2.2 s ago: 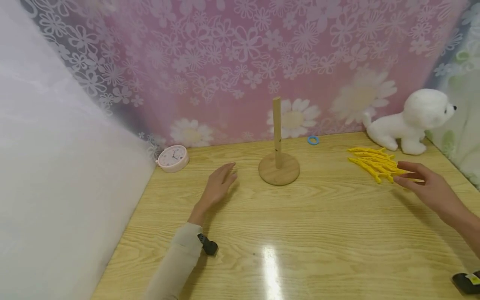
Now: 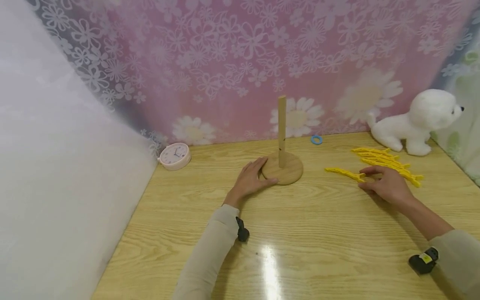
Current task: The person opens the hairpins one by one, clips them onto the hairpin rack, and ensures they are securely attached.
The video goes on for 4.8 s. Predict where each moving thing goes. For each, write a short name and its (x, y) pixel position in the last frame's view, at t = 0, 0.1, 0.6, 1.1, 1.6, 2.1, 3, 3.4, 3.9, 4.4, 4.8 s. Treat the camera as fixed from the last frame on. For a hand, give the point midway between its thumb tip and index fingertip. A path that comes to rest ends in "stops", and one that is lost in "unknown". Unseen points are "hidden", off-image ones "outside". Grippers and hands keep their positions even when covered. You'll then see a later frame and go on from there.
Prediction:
yellow hairpin: (347, 173) (346, 173) (339, 169) (319, 164) (305, 162) (292, 162) (286, 162) stops
right hand: (362, 177) (361, 176) (355, 170) (337, 166) (322, 162) (311, 161) (302, 161) (300, 161) (301, 161) (302, 159) (309, 156)

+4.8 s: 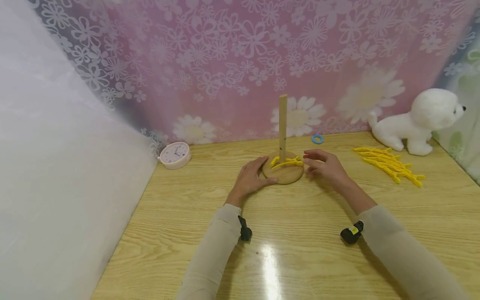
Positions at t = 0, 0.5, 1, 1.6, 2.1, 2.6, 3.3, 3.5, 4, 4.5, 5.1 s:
yellow hairpin: (385, 167) (385, 167) (385, 167) (385, 167) (382, 170) (377, 171) (373, 173) (367, 170) (341, 161) (320, 158) (300, 155)
right hand: (310, 156) (339, 160) (374, 167) (404, 170) (395, 175) (395, 174) (394, 173) (387, 169) (358, 161) (336, 157) (316, 153)

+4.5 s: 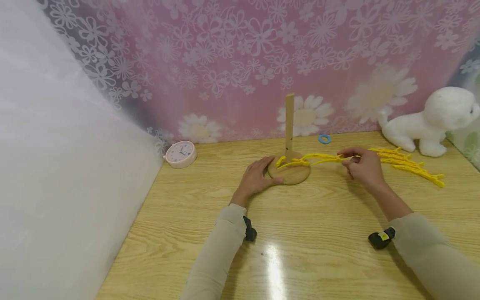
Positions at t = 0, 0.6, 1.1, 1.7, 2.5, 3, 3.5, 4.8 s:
yellow hairpin: (327, 158) (307, 155) (295, 156) (293, 157) stops
right hand: (344, 158) (323, 154) (314, 155) (311, 156) (310, 156) (310, 155) (309, 156) (358, 154)

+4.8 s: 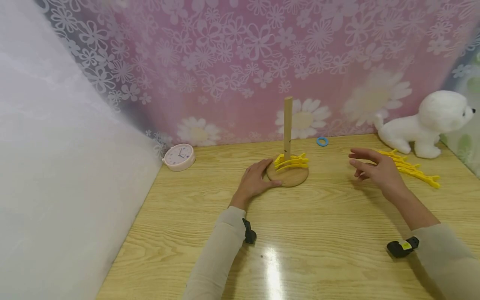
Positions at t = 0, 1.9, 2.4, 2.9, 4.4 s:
yellow hairpin: (418, 174) (418, 174) (416, 172) (414, 170) (353, 158)

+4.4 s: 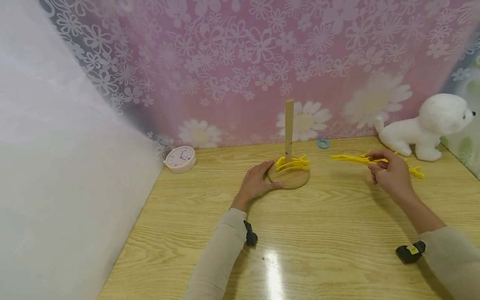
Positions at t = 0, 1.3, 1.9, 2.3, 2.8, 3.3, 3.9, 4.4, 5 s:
yellow hairpin: (354, 159) (303, 154) (295, 156) stops
right hand: (372, 161) (321, 154) (314, 155) (309, 155) (308, 155) (308, 153) (309, 153) (320, 155) (365, 160)

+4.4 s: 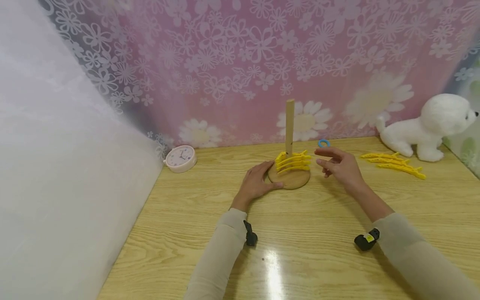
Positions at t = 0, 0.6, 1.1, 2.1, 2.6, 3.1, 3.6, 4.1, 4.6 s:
yellow hairpin: (401, 167) (401, 167) (401, 167) (399, 168) (398, 169) (392, 174) (379, 163) (349, 152) (327, 151)
right hand: (321, 155) (366, 160) (404, 161) (417, 172) (418, 172) (414, 171) (396, 164) (368, 154) (347, 152)

